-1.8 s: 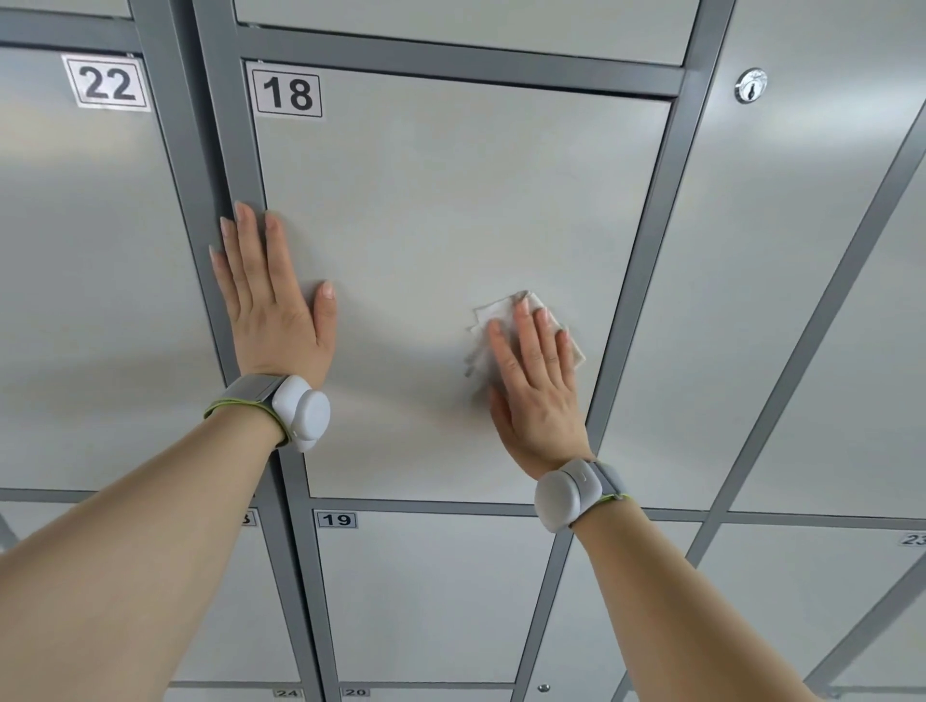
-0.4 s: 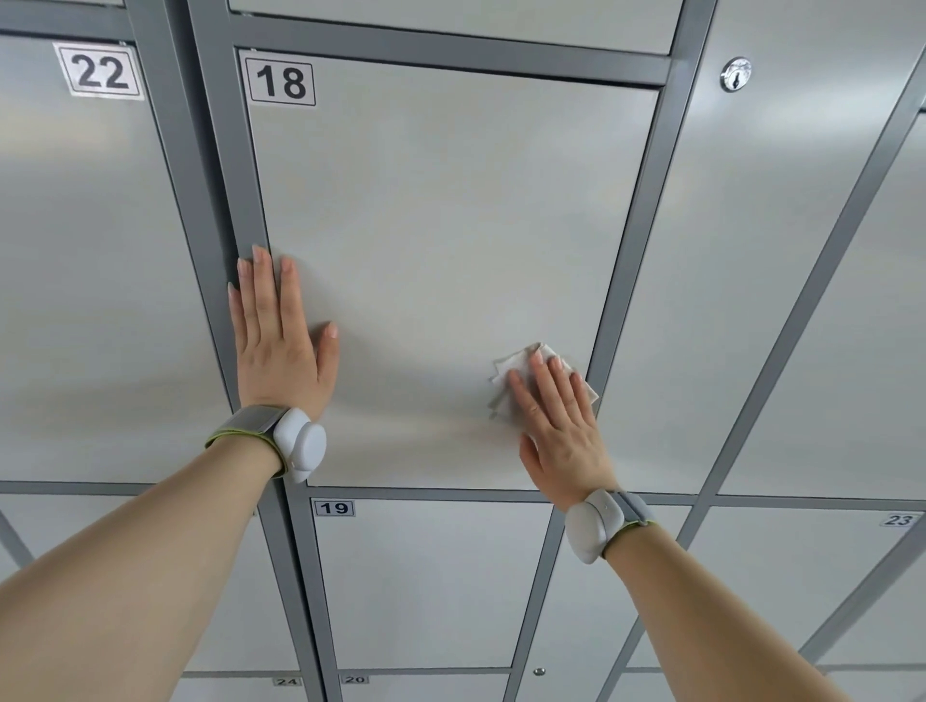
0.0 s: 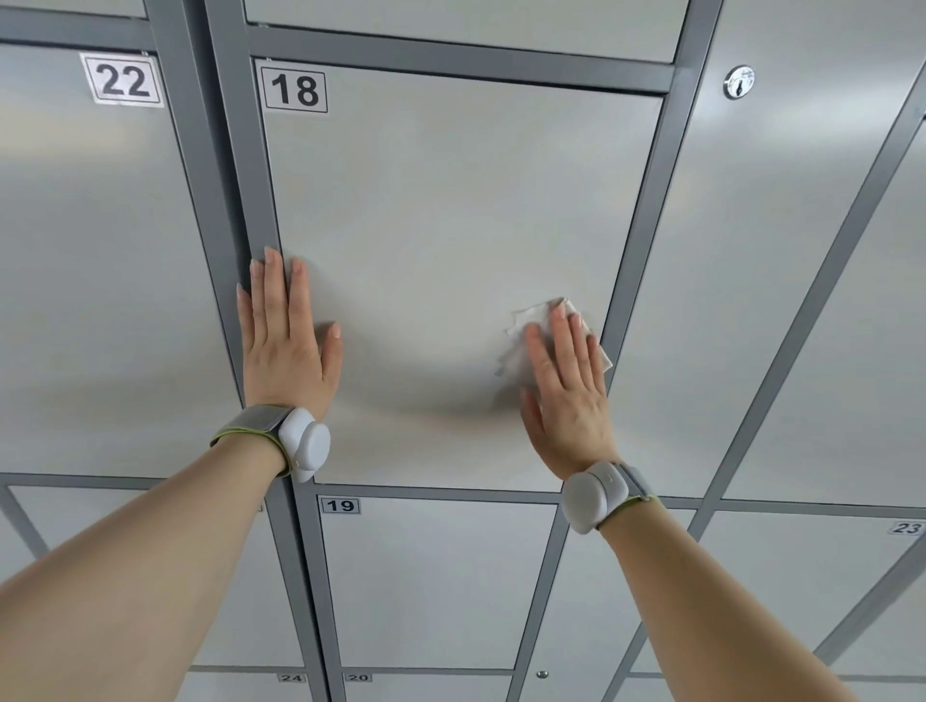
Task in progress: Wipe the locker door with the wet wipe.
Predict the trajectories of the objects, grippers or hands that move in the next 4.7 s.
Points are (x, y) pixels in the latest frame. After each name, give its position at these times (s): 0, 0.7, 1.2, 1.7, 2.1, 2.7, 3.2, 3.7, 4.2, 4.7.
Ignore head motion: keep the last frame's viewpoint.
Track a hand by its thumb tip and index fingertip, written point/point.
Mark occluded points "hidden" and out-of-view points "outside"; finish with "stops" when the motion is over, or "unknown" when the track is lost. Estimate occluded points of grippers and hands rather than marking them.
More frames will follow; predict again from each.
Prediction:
white wet wipe: (556, 340) (509, 373) (505, 321) (440, 382) (493, 320) (410, 339) (459, 333) (406, 329) (402, 350) (371, 334)
left hand: (328, 315)/(286, 257) (321, 322)/(288, 262) (316, 330)/(294, 268) (310, 333)/(296, 271) (297, 335)/(285, 270) (275, 327)/(258, 261) (274, 323)/(256, 260) (275, 325)/(258, 261) (262, 325)/(241, 261) (247, 325)/(218, 261)
right hand: (539, 384)/(537, 321) (506, 411)/(486, 353) (484, 359)/(493, 298) (440, 424)/(415, 366) (467, 353)/(485, 294) (406, 378)/(386, 318) (441, 368)/(446, 311) (395, 366)/(385, 310) (397, 395)/(380, 328) (367, 372)/(345, 317)

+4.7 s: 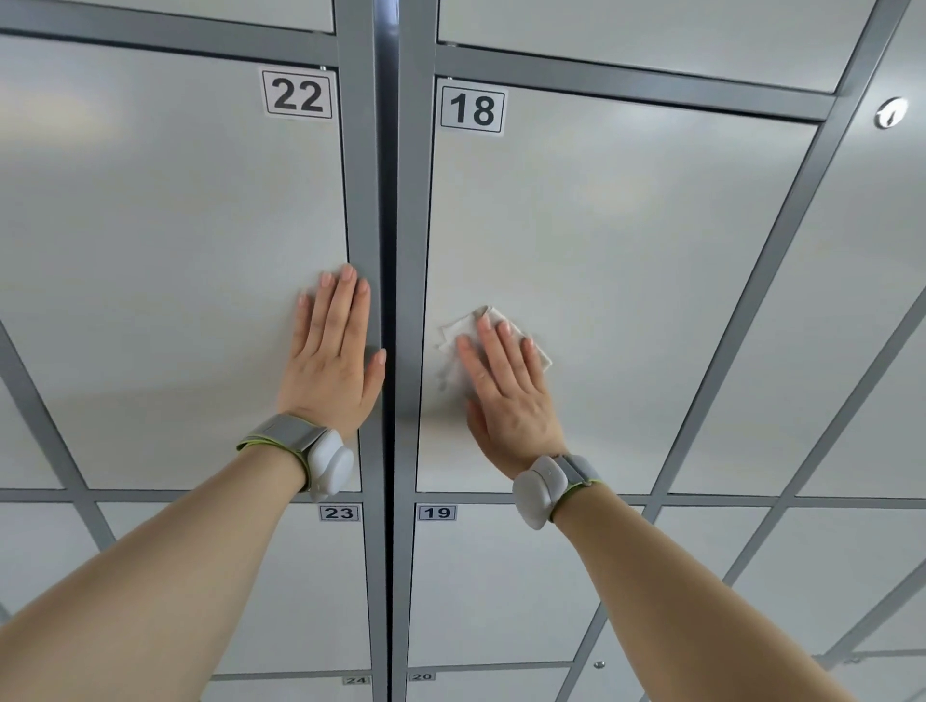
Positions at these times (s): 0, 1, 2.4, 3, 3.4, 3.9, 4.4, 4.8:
white wet wipe: (492, 346) (490, 320) (445, 382) (497, 339) (465, 391) (532, 423) (538, 399) (563, 436)
left hand: (375, 338)/(352, 275) (367, 333)/(350, 274) (361, 335)/(351, 276) (365, 338)/(355, 275) (372, 342)/(356, 278) (387, 351)/(364, 286) (417, 381)/(398, 318) (417, 378)/(399, 317)
right hand: (484, 383)/(470, 329) (478, 364)/(468, 306) (446, 417)/(417, 363) (490, 383)/(487, 319) (472, 437)/(441, 381) (544, 470)/(527, 406) (526, 453)/(525, 384) (566, 489)/(552, 418)

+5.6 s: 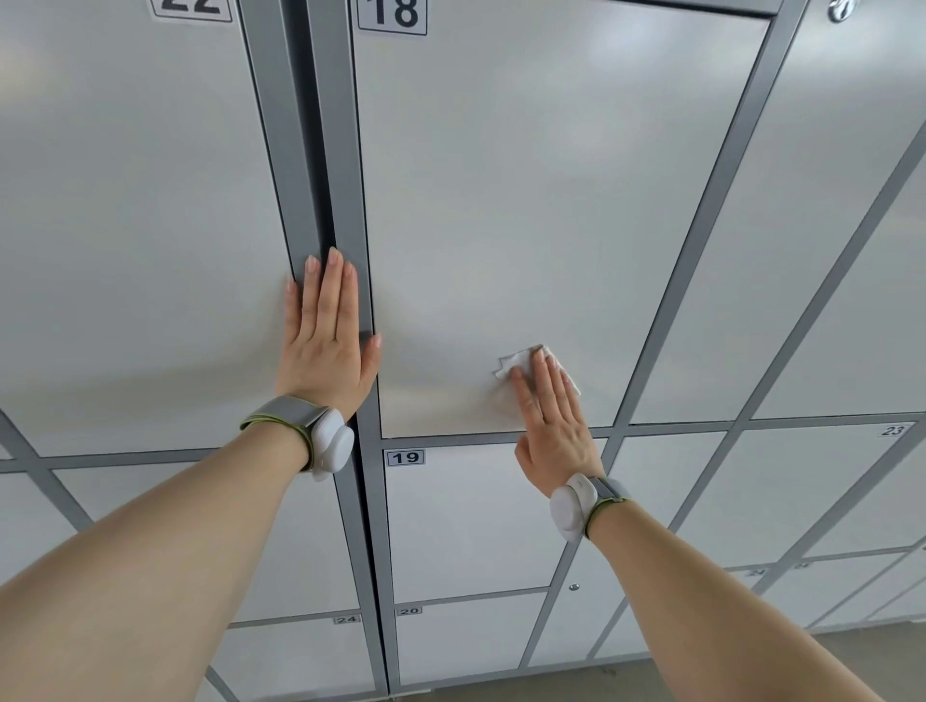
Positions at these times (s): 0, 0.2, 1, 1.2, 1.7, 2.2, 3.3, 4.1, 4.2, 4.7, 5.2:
white wet wipe: (534, 376) (563, 371) (566, 379) (589, 373) (628, 311) (608, 362) (600, 377) (587, 402) (600, 387) (539, 419) (581, 407)
left hand: (370, 322)/(342, 258) (373, 325)/(341, 258) (371, 327)/(340, 261) (374, 329)/(341, 263) (375, 350)/(345, 285) (379, 346)/(344, 285) (387, 372)/(349, 315) (389, 388)/(353, 332) (387, 388)/(352, 331) (382, 388)/(352, 332) (378, 385)/(351, 331)
right hand: (536, 432)/(523, 360) (556, 426)/(562, 351) (549, 434)/(563, 361) (564, 423)/(595, 356) (605, 349)/(639, 290) (586, 397)/(617, 343) (580, 410)/(613, 357) (566, 432)/(599, 380) (577, 415)/(612, 367) (522, 461)/(535, 400) (562, 437)/(596, 387)

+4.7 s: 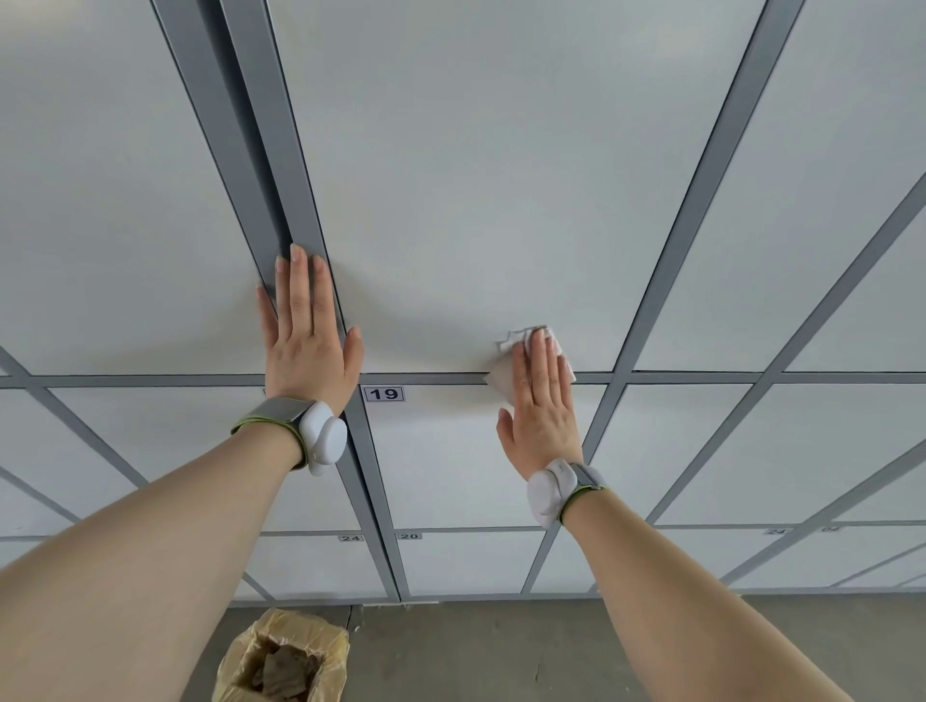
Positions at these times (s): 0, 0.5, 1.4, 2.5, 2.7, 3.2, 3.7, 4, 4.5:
white wet wipe: (528, 360) (576, 349) (568, 372) (490, 378) (498, 347) (483, 376) (490, 340) (489, 332) (451, 371)
left hand: (348, 320)/(310, 255) (344, 316)/(308, 255) (349, 316)/(312, 257) (350, 318)/(316, 258) (350, 319)/(317, 259) (350, 319)/(318, 261) (347, 321)/(319, 260) (345, 326)/(322, 264) (345, 329)/(328, 268)
right hand: (507, 404)/(523, 339) (554, 381)/(595, 327) (547, 406)/(584, 351) (482, 421)/(488, 357) (492, 387)/(502, 326) (478, 419)/(475, 357) (480, 375)/(498, 315) (472, 369)/(495, 309) (443, 412)/(441, 355)

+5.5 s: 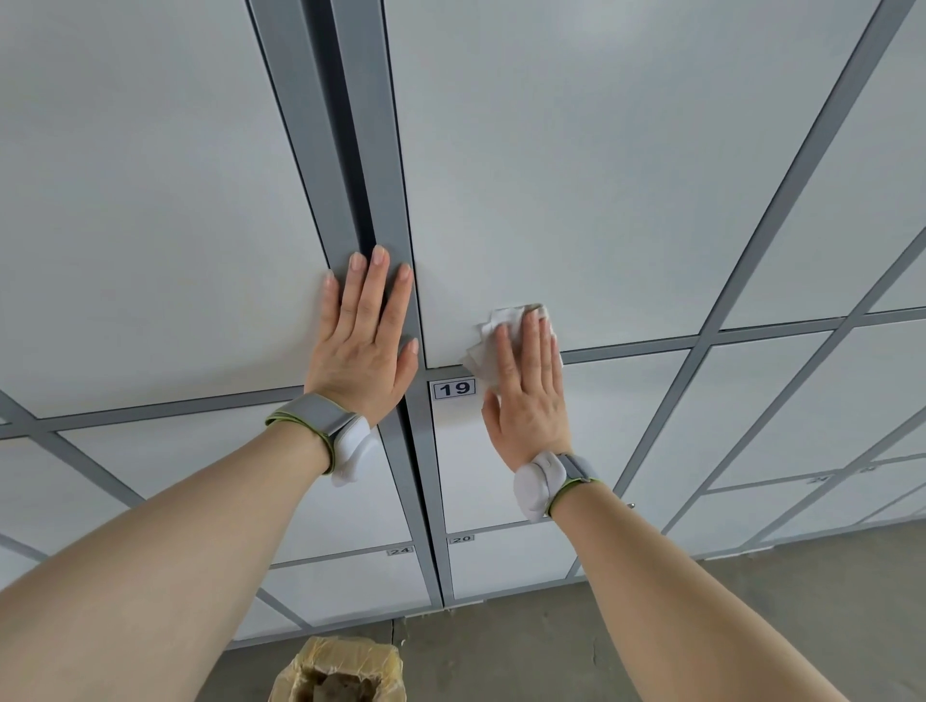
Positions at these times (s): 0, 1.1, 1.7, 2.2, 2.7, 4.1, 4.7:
white wet wipe: (511, 340) (456, 369) (480, 288) (452, 367) (478, 249) (428, 313) (453, 348)
left hand: (409, 328)/(400, 259) (368, 324)/(349, 257) (365, 325)/(347, 254) (337, 321)/(317, 247) (334, 322)/(325, 251) (320, 327)/(301, 252) (334, 349)/(319, 273)
right hand: (499, 383)/(506, 320) (459, 411)/(440, 350) (467, 339)/(480, 263) (464, 404)/(435, 346) (472, 296)/(481, 222) (429, 347)/(397, 296) (457, 387)/(431, 329)

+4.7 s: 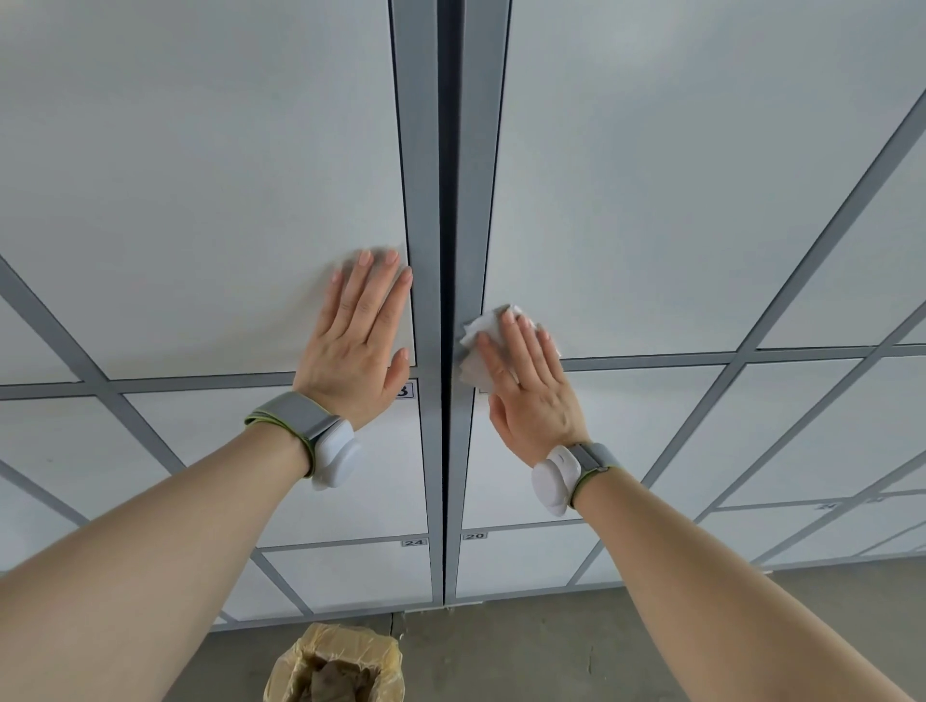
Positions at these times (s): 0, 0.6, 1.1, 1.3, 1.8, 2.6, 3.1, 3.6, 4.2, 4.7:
white wet wipe: (503, 344) (491, 379) (552, 380) (592, 382) (714, 351) (775, 290) (748, 345) (773, 305) (771, 370) (845, 368)
left hand: (397, 335)/(395, 262) (399, 338)/(396, 265) (406, 343)/(410, 269) (435, 353)/(446, 281) (498, 369)/(513, 300) (543, 367)/(565, 292) (583, 358)/(599, 282) (614, 355)/(632, 279) (662, 379)/(671, 311) (678, 379)/(694, 315)
right hand: (503, 382)/(485, 324) (504, 411)/(469, 364) (562, 419)/(540, 364) (589, 420)/(581, 364) (686, 374)/(726, 332) (743, 317)/(792, 271) (726, 375)/(761, 323) (751, 344)/(791, 283) (753, 420)/(770, 355) (806, 398)/(852, 348)

